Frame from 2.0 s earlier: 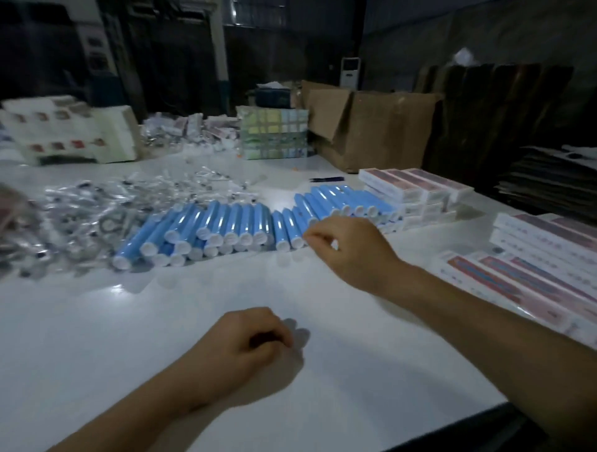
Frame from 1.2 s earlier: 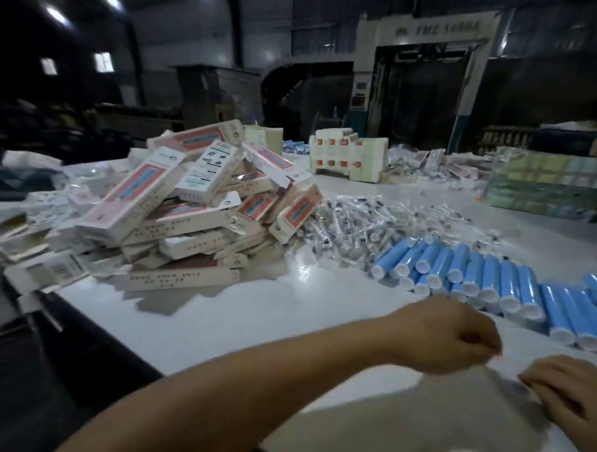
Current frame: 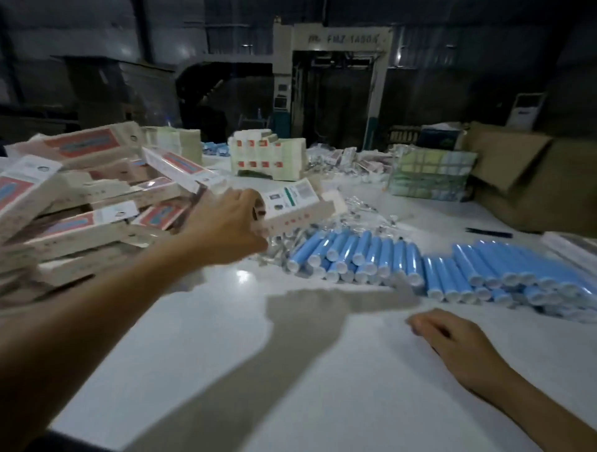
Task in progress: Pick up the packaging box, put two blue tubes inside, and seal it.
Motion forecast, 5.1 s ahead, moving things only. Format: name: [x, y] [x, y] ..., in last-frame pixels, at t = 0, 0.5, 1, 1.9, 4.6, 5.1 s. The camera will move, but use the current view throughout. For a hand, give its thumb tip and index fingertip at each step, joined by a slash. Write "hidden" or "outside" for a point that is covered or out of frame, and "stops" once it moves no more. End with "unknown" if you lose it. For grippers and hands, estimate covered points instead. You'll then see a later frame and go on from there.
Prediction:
white and red packaging box: [278, 209] [412, 317] [407, 327] [407, 325] [410, 334] [405, 321]
blue tube: hidden hidden [469, 253] [529, 286] hidden hidden
plastic-wrapped white brush head: hidden hidden hidden hidden [364, 245] [477, 316]
left hand: [264, 240]/[261, 206] [426, 342]/[405, 284] [436, 346]/[411, 296] [439, 342]/[409, 298] [414, 346]/[398, 306] [433, 341]/[401, 293]
right hand: [415, 321]/[405, 325] [446, 317]/[434, 310] [469, 250]/[467, 257] [513, 284]/[593, 247] [397, 242]/[391, 242] [502, 324]/[500, 324]

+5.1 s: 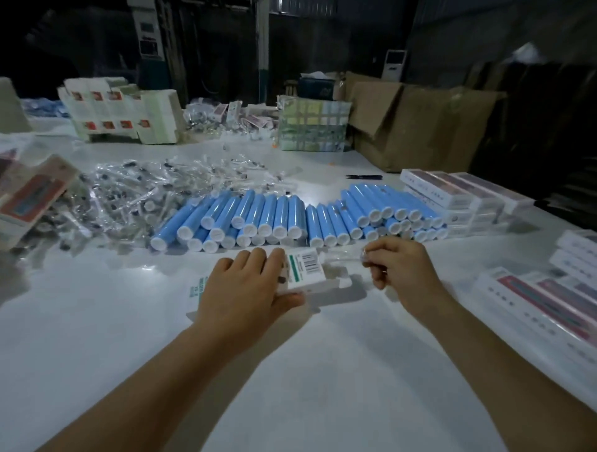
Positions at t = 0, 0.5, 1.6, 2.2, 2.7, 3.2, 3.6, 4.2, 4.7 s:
white and red packaging box: [282, 278] [289, 280] [289, 278] [290, 286] [292, 276] [287, 286] [296, 285] stops
left hand: [305, 291]/[279, 249] [314, 294]/[287, 251] [311, 289]/[287, 240] [315, 293]/[288, 245] [320, 285]/[284, 237] [329, 287]/[289, 263] [326, 291]/[296, 242] [312, 303]/[284, 257] [323, 288]/[289, 245]
right hand: [367, 258]/[363, 259] [340, 259]/[332, 250] [327, 266]/[337, 235] [322, 267]/[318, 258] [347, 239]/[319, 250] [330, 261]/[331, 237] [347, 250]/[323, 253] [343, 255]/[329, 240] [331, 263]/[328, 243]

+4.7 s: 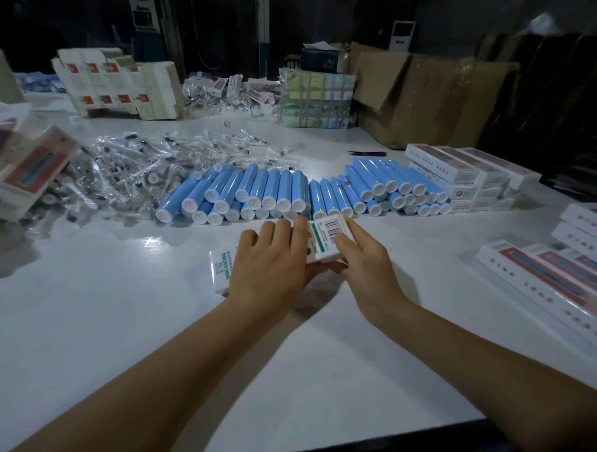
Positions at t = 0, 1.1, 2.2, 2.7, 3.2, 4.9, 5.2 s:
white and red packaging box: [298, 248] [302, 236] [339, 197] outside [592, 196] stops
left hand: [327, 256]/[294, 216] [320, 240]/[290, 202] unknown
right hand: [335, 234]/[332, 214] [326, 228]/[335, 200] [352, 226]/[340, 184] outside [549, 178]/[533, 172] unknown

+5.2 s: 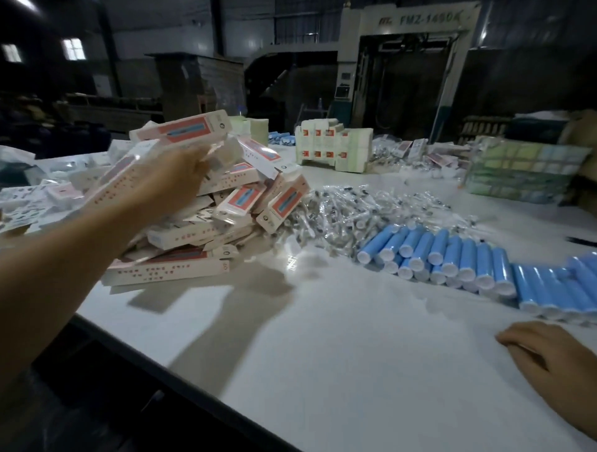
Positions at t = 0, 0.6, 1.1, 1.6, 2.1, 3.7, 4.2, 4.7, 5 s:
white and red packaging box: hidden [463, 350] [501, 339] [485, 343] [479, 341] hidden hidden [474, 336] [472, 333]
plastic-wrapped white brush head: hidden hidden hidden hidden hidden hidden hidden [488, 242] outside

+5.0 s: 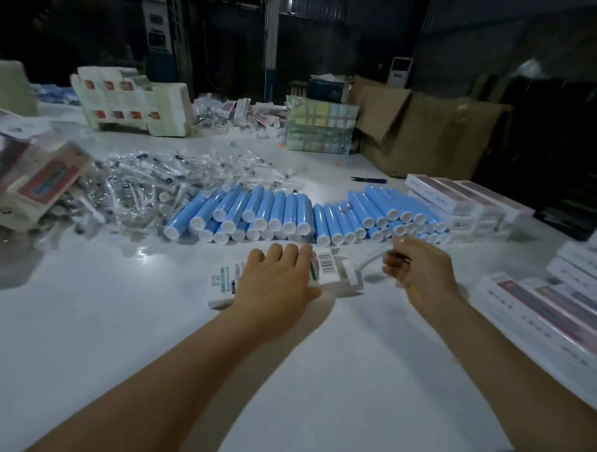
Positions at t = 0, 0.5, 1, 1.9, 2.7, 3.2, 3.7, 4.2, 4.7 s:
white and red packaging box: [275, 278] [289, 276] [280, 266] [285, 279] [294, 272] [297, 278] [294, 276] [294, 275] [286, 273]
plastic-wrapped white brush head: [375, 254] [356, 253] hidden hidden hidden hidden hidden hidden hidden
left hand: [322, 280]/[309, 235] [336, 280]/[320, 234] [320, 264]/[300, 220] [331, 282]/[315, 234] [342, 273]/[320, 228] [337, 280]/[323, 237] [337, 283]/[316, 241] [334, 286]/[319, 242] [333, 277]/[319, 231]
right hand: [390, 245]/[391, 243] [363, 246]/[361, 255] [361, 255]/[351, 254] [338, 267]/[332, 258] [352, 247]/[336, 241] [343, 259]/[335, 244] [360, 251]/[340, 244] [359, 255]/[342, 244] [341, 262]/[336, 243]

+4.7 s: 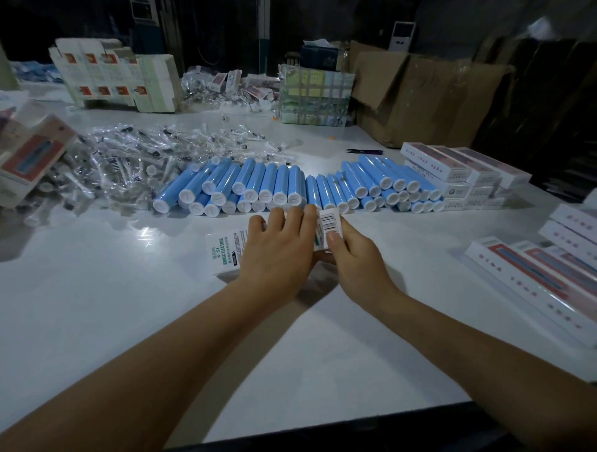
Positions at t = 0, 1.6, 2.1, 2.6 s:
white and red packaging box: [275, 242] [291, 219] outside outside
left hand: [322, 244]/[307, 199] [271, 189]/[285, 197] unknown
right hand: [329, 229]/[325, 211] [317, 238]/[312, 200] outside outside

